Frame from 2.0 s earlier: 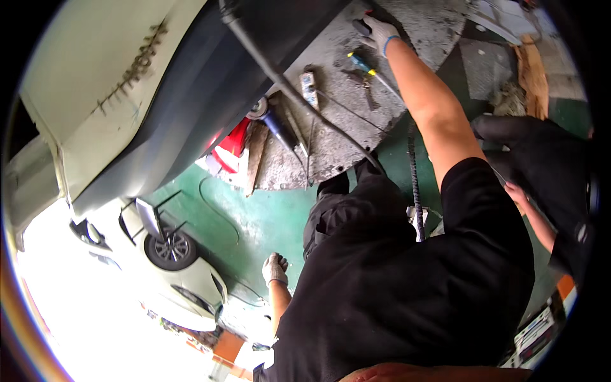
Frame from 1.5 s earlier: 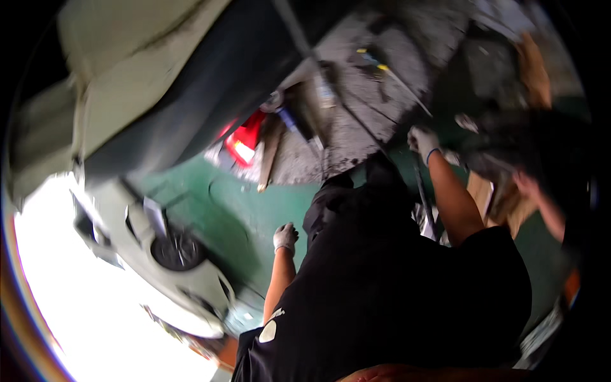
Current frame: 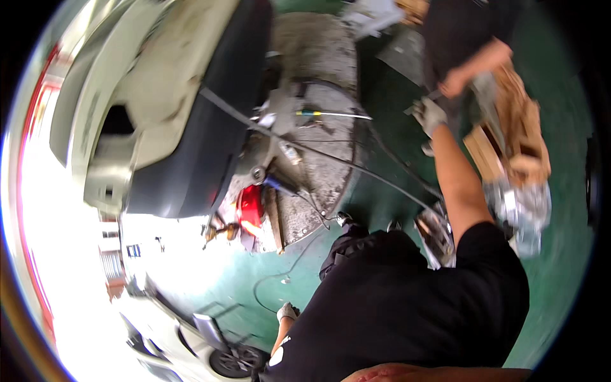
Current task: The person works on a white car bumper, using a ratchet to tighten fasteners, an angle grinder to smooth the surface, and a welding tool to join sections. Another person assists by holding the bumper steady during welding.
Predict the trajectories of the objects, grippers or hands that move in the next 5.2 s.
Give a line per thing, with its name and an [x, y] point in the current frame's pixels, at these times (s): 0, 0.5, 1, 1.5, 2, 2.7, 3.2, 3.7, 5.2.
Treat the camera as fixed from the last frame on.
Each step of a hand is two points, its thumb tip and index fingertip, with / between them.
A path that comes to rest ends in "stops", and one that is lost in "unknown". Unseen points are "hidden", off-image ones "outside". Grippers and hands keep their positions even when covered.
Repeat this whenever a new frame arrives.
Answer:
L-shaped thin metal rod: [422, 102] [319, 152] [256, 155] [228, 138] [225, 124] [197, 78] [201, 79] [199, 81] [189, 89]
left hand: [296, 305]/[294, 306] [288, 235]/[292, 235] [262, 181]/[266, 174] [231, 173]/[236, 169] [249, 153]/[249, 148] [134, 150]/[129, 148] [140, 153]/[136, 152] stops
right hand: [422, 98]/[420, 99] [328, 155]/[330, 156] [264, 174]/[262, 174] [240, 113]/[241, 118] [228, 122]/[226, 124] [211, 51]/[212, 56] [208, 49]/[211, 55] [205, 52]/[206, 57] [199, 76]/[199, 75]

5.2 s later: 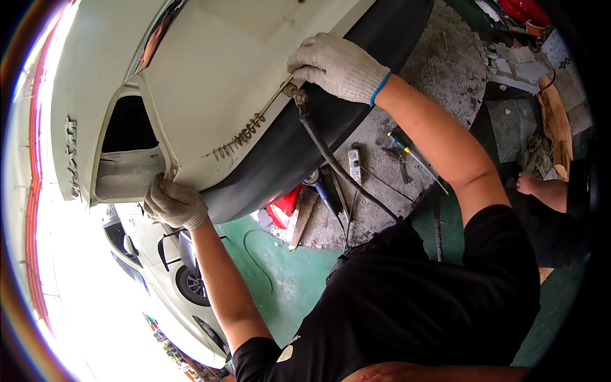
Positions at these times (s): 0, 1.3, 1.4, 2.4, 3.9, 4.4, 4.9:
L-shaped thin metal rod: [272, 100] [289, 257] [291, 259] [293, 255] [274, 196] [313, 90] [295, 85]
ground clamp on thick cable: [295, 94] [304, 80] [303, 80] [301, 78] hidden hidden hidden
left hand: [160, 184]/[158, 177] [272, 251]/[292, 244] [274, 252]/[294, 246] [276, 251]/[293, 248] [301, 196]/[317, 189] [282, 93]/[306, 87] [269, 98]/[290, 83]
right hand: [298, 74]/[296, 67] [311, 93]/[324, 84] [312, 91]/[324, 82] [312, 86]/[315, 80] [324, 207]/[319, 196] [367, 66]/[359, 67] [331, 48]/[324, 50]

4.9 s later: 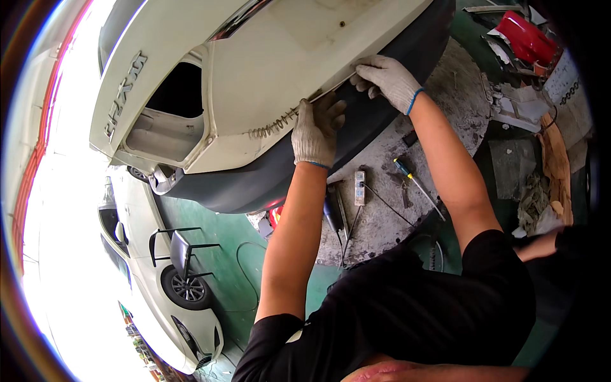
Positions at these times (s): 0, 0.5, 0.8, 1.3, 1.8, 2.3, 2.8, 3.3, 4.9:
L-shaped thin metal rod: [325, 94] [311, 101] [304, 103] [305, 108] hidden hidden hidden hidden [310, 102]
chrome slide hammer with hook: hidden hidden hidden hidden [236, 179] [236, 179] [247, 175] [251, 186] [259, 246]
left hand: [301, 100]/[319, 92] [301, 105]/[319, 96] [318, 150]/[330, 143] [310, 286]/[314, 286] [295, 277]/[300, 278] [222, 197]/[223, 196] [253, 163]/[252, 159] [265, 176]/[265, 175] [287, 279]/[295, 278]
right hand: [358, 67]/[352, 70] [337, 85]/[333, 80] [334, 82]/[331, 79] [355, 87]/[352, 77] [372, 232]/[374, 227] [190, 196]/[179, 188] [180, 197]/[176, 196] [190, 194]/[183, 195] [297, 299]/[291, 274]

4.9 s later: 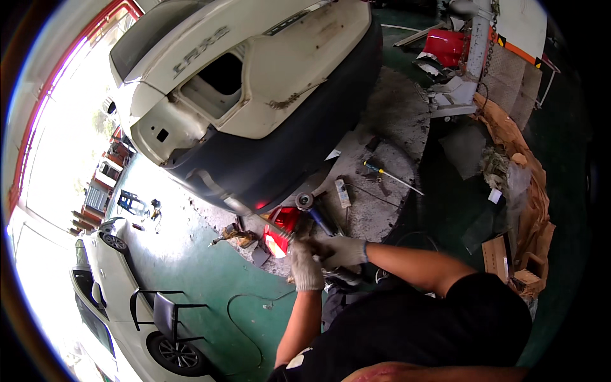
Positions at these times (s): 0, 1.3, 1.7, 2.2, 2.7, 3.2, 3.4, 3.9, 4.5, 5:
chrome slide hammer with hook: [272, 225] [363, 151] [357, 140] [357, 132] [341, 120] [359, 119] [352, 116] [343, 113] [418, 165] [400, 247]
left hand: [309, 242]/[316, 247] [301, 95]/[313, 102] [293, 97]/[302, 102] [315, 98]/[326, 103] [313, 94]/[327, 96] [311, 93]/[333, 98] [311, 93]/[333, 98] [311, 91]/[332, 98] [369, 117]/[391, 140] [369, 166]/[361, 171]
right hand: [323, 270]/[308, 253] [405, 204]/[407, 202] [406, 184]/[418, 184] [400, 171]/[420, 168] [335, 137]/[356, 133] [432, 171]/[443, 156] [396, 145]/[406, 130] [343, 124]/[357, 117] [464, 222]/[469, 215] [410, 285]/[409, 286]

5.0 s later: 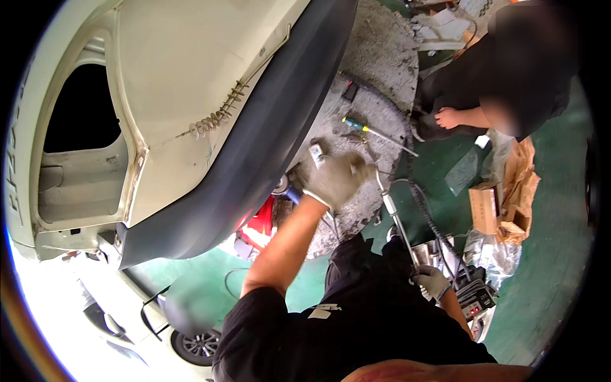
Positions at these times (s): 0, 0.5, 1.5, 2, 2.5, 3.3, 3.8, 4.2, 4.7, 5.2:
L-shaped thin metal rod: [258, 70] [240, 78] [176, 126] [141, 160] [145, 161] [169, 135] [172, 134] [171, 137] [165, 109] [165, 122]
chrome slide hammer with hook: [401, 229] [420, 231] [445, 243] [446, 230] [441, 214] [436, 235] [428, 236] [427, 241] [415, 254] [406, 259]
left hand: [376, 168]/[360, 165] [296, 38]/[295, 27] outside [100, 190]/[84, 200] [109, 178]/[92, 187] [118, 164]/[122, 145] [122, 161]/[116, 144] [136, 158]/[119, 128] [138, 130]/[117, 109] [148, 136]/[119, 119]
right hand: [415, 279]/[413, 276] [424, 271]/[421, 272] [458, 257]/[455, 258] [447, 246]/[444, 248] [444, 230]/[442, 233] [434, 261]/[432, 264] [423, 270]/[421, 270] [429, 267]/[425, 269] [421, 278]/[419, 279] [416, 287]/[416, 285]

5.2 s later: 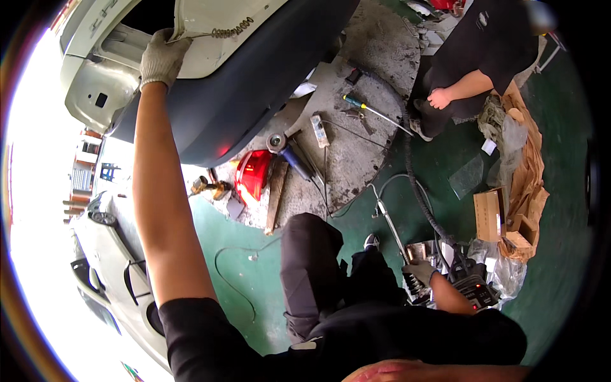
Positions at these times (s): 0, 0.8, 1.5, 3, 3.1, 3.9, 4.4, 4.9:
L-shaped thin metal rod: [199, 35] [201, 40] [197, 57] [197, 57] [197, 57] [197, 57] [197, 57] hidden
chrome slide hammer with hook: [396, 237] [341, 165] [315, 111] [302, 56] [303, 54] [311, 55] [299, 55] [317, 57]
left hand: [187, 35]/[170, 30] [194, 52]/[178, 33] [163, 88]/[168, 55] [243, 56]/[258, 60] [243, 56]/[258, 59] [249, 41]/[250, 42] [261, 45]/[255, 46] [260, 46]/[268, 42]
right hand: [404, 270]/[405, 270] [368, 231]/[376, 235] [382, 125]/[394, 143] [412, 64]/[422, 92] [410, 61]/[420, 88] [432, 103]/[440, 119] [280, 63]/[303, 76] [399, 85]/[418, 96]

